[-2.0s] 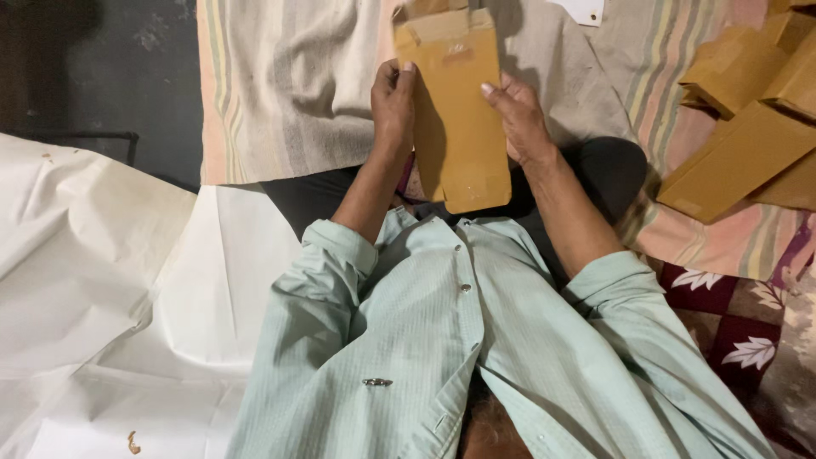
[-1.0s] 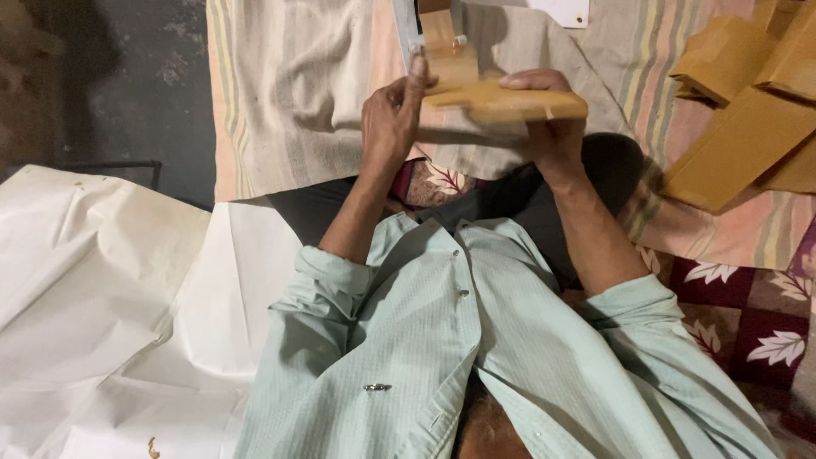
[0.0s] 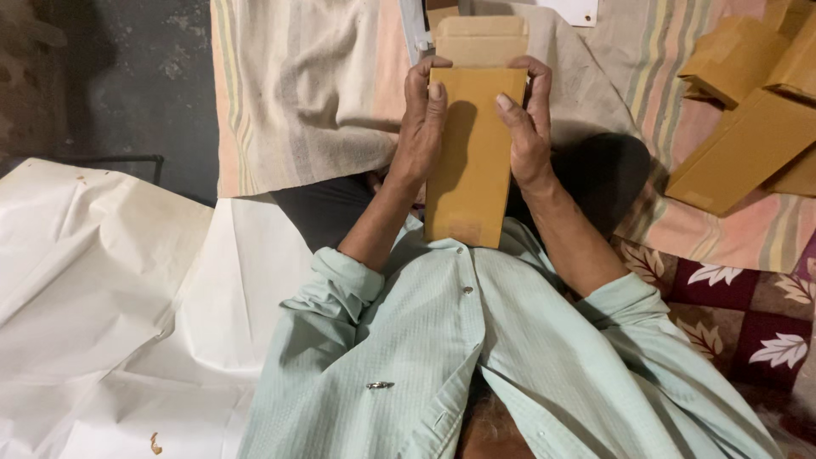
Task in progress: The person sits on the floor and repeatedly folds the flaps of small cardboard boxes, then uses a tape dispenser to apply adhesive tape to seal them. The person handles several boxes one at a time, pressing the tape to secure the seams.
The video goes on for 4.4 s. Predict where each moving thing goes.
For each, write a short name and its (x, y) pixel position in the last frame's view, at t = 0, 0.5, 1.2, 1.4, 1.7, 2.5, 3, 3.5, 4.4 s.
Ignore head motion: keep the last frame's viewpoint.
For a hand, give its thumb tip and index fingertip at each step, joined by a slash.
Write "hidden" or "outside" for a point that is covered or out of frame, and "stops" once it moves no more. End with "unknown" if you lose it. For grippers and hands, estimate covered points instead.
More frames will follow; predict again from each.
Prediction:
small yellow-brown cardboard box: (469, 147) (474, 157) (469, 170) (454, 157) (445, 152) (456, 149) (457, 151) (461, 151) (462, 156)
strip of brown tape: (448, 30) (448, 30) (448, 30) (448, 30) (448, 30) (446, 24) (443, 55) (451, 67) (470, 110)
left hand: (434, 87)/(444, 66) (431, 78)/(433, 63) (456, 103)/(447, 92) (445, 89)/(440, 82) (443, 91)/(440, 79) (448, 89)/(442, 80) (449, 93)/(443, 77) (448, 91)/(443, 75) (458, 124)/(441, 93)
right hand: (502, 104)/(511, 71) (515, 85)/(510, 52) (496, 106)/(499, 85) (486, 87)/(484, 61) (485, 44)/(485, 44) (456, 12)/(468, 24) (453, 58)/(448, 67) (456, 69)/(454, 83) (480, 114)/(478, 130)

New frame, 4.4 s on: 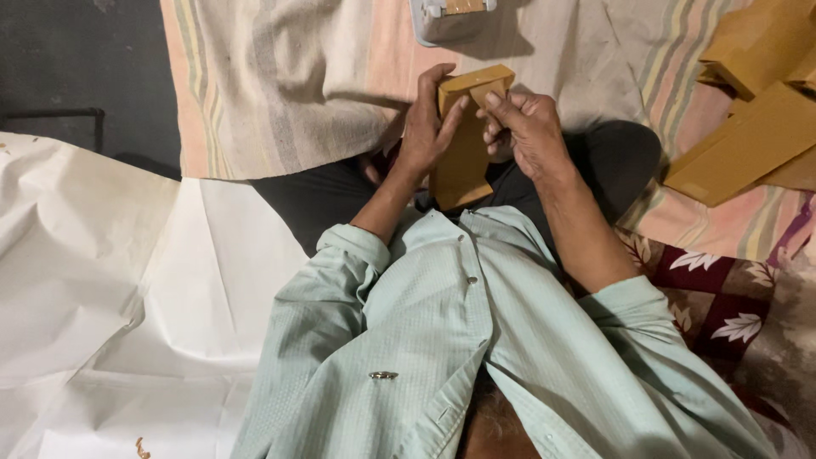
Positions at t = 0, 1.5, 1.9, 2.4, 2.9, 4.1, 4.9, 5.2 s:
small yellow-brown cardboard box: (465, 138) (463, 154) (460, 153) (464, 151) (453, 147) (470, 97) (474, 91) (487, 76)
strip of brown tape: (487, 93) (488, 120) (482, 121) (482, 118) hidden hidden hidden hidden
left hand: (462, 102)/(446, 66) (457, 135)/(484, 103) (451, 137)/(481, 97) (468, 127)/(480, 98) (463, 118)/(470, 93) (416, 79)/(389, 78) (420, 106)/(444, 74) (425, 96)/(463, 59)
right hand: (493, 95)/(487, 112) (466, 128)/(471, 135) (464, 129)/(466, 132) (465, 129)/(479, 126) (464, 145)/(481, 138) (519, 98)/(530, 89) (525, 93)/(529, 88) (594, 86)/(564, 66)

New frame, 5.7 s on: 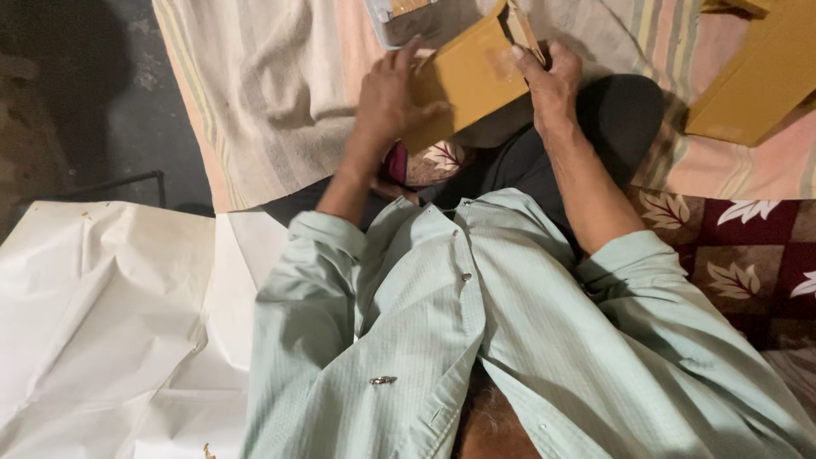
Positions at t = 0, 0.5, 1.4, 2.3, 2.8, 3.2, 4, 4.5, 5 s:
small yellow-brown cardboard box: (462, 77) (437, 80) (429, 79) (425, 83) (419, 78) (432, 75) (438, 74) stops
left hand: (446, 119)/(419, 42) (507, 101)/(485, 6) (494, 102)/(486, 27) (481, 94)/(459, 22) (396, 97)/(344, 71) (393, 96)/(356, 66) (444, 115)/(383, 54) (431, 83)/(383, 49) (460, 112)/(430, 56)
right hand: (513, 50)/(521, 53) (525, 63)/(517, 49) (527, 63)/(513, 44) (496, 71)/(496, 57) (476, 67)/(485, 25) (475, 56)/(490, 12) (478, 46)/(493, 9) (464, 54)/(490, 9) (472, 48)/(488, 6)

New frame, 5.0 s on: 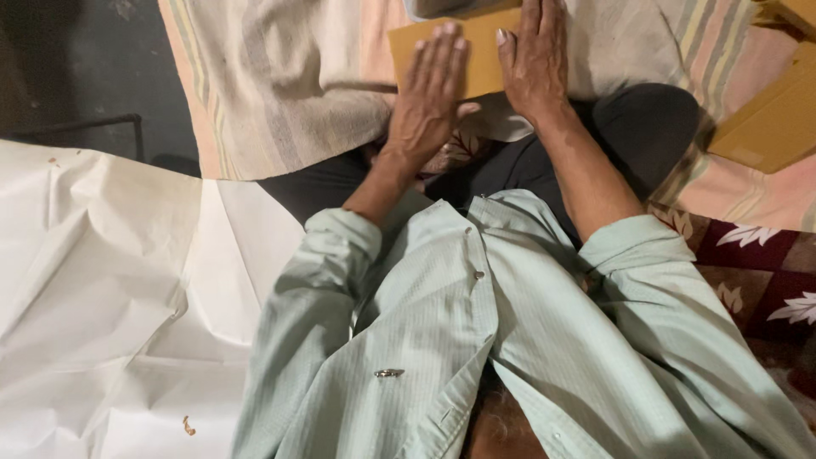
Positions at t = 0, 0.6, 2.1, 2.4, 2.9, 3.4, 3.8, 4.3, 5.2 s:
small yellow-brown cardboard box: (469, 54) (457, 59) (479, 91) (461, 63) (455, 62) (456, 62) (457, 61) (457, 63) (445, 63)
left hand: (483, 103)/(460, 38) (469, 110)/(406, 49) (417, 87)/(402, 45) (413, 49)/(379, 3) (464, 116)/(408, 39) (463, 112)/(411, 49) (454, 106)/(392, 27) (446, 91)/(395, 23) (449, 81)/(434, 20)
right hand: (503, 33)/outside (501, 38)/outside (553, 74)/(527, 48) (500, 68)/(512, 2) (472, 59)/outside (474, 55)/outside (456, 99)/(514, 8) (468, 113)/(504, 12) (461, 95)/(449, 14)

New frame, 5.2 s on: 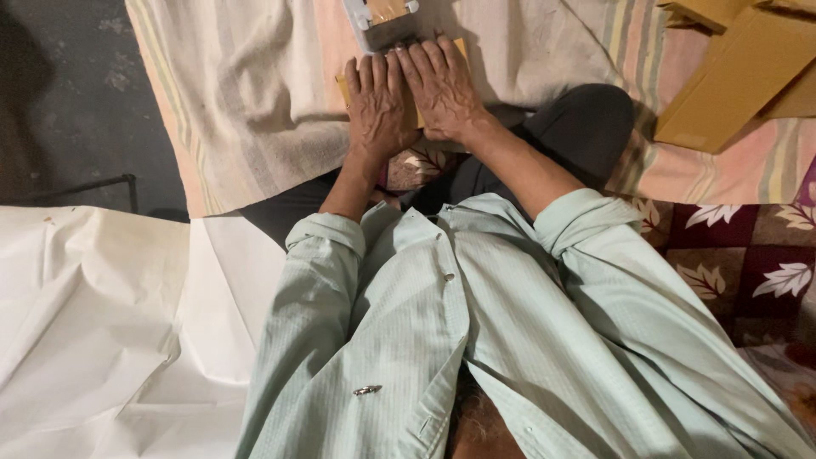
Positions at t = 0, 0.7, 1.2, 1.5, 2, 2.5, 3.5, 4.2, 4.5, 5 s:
small yellow-brown cardboard box: (408, 87) (411, 94) (410, 94) (411, 95) (411, 94) (409, 94) (417, 98) (421, 91) stops
left hand: (413, 103)/(392, 50) (409, 110)/(392, 58) (413, 119)/(393, 57) (411, 121)/(392, 57) (409, 114)/(392, 58) (412, 117)/(391, 57) (382, 123)/(371, 75) (400, 138)/(373, 57) (398, 126)/(374, 59) (395, 124)/(374, 60)
right hand: (428, 115)/(406, 44) (432, 120)/(404, 54) (430, 121)/(405, 51) (429, 121)/(405, 51) (429, 122)/(405, 53) (433, 121)/(405, 52) (451, 119)/(443, 65) (445, 124)/(449, 43) (431, 132)/(457, 34) (433, 134)/(469, 75)

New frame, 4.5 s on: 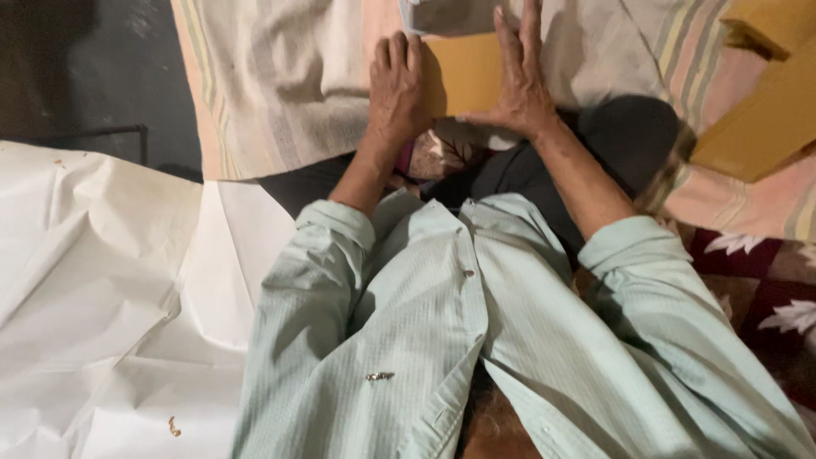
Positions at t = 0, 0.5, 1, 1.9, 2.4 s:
small yellow-brown cardboard box: (454, 75) (456, 78) (450, 71) (448, 102) (616, 51)
left hand: (425, 108)/(413, 33) (423, 105)/(412, 33) (425, 121)/(412, 52) (416, 145)/(404, 104) (429, 147)/(426, 124)
right hand: (459, 117)/(504, 16) (460, 119)/(508, 62) (496, 112)/(501, 68) (503, 123)/(488, 120) (638, 127)/(624, 122)

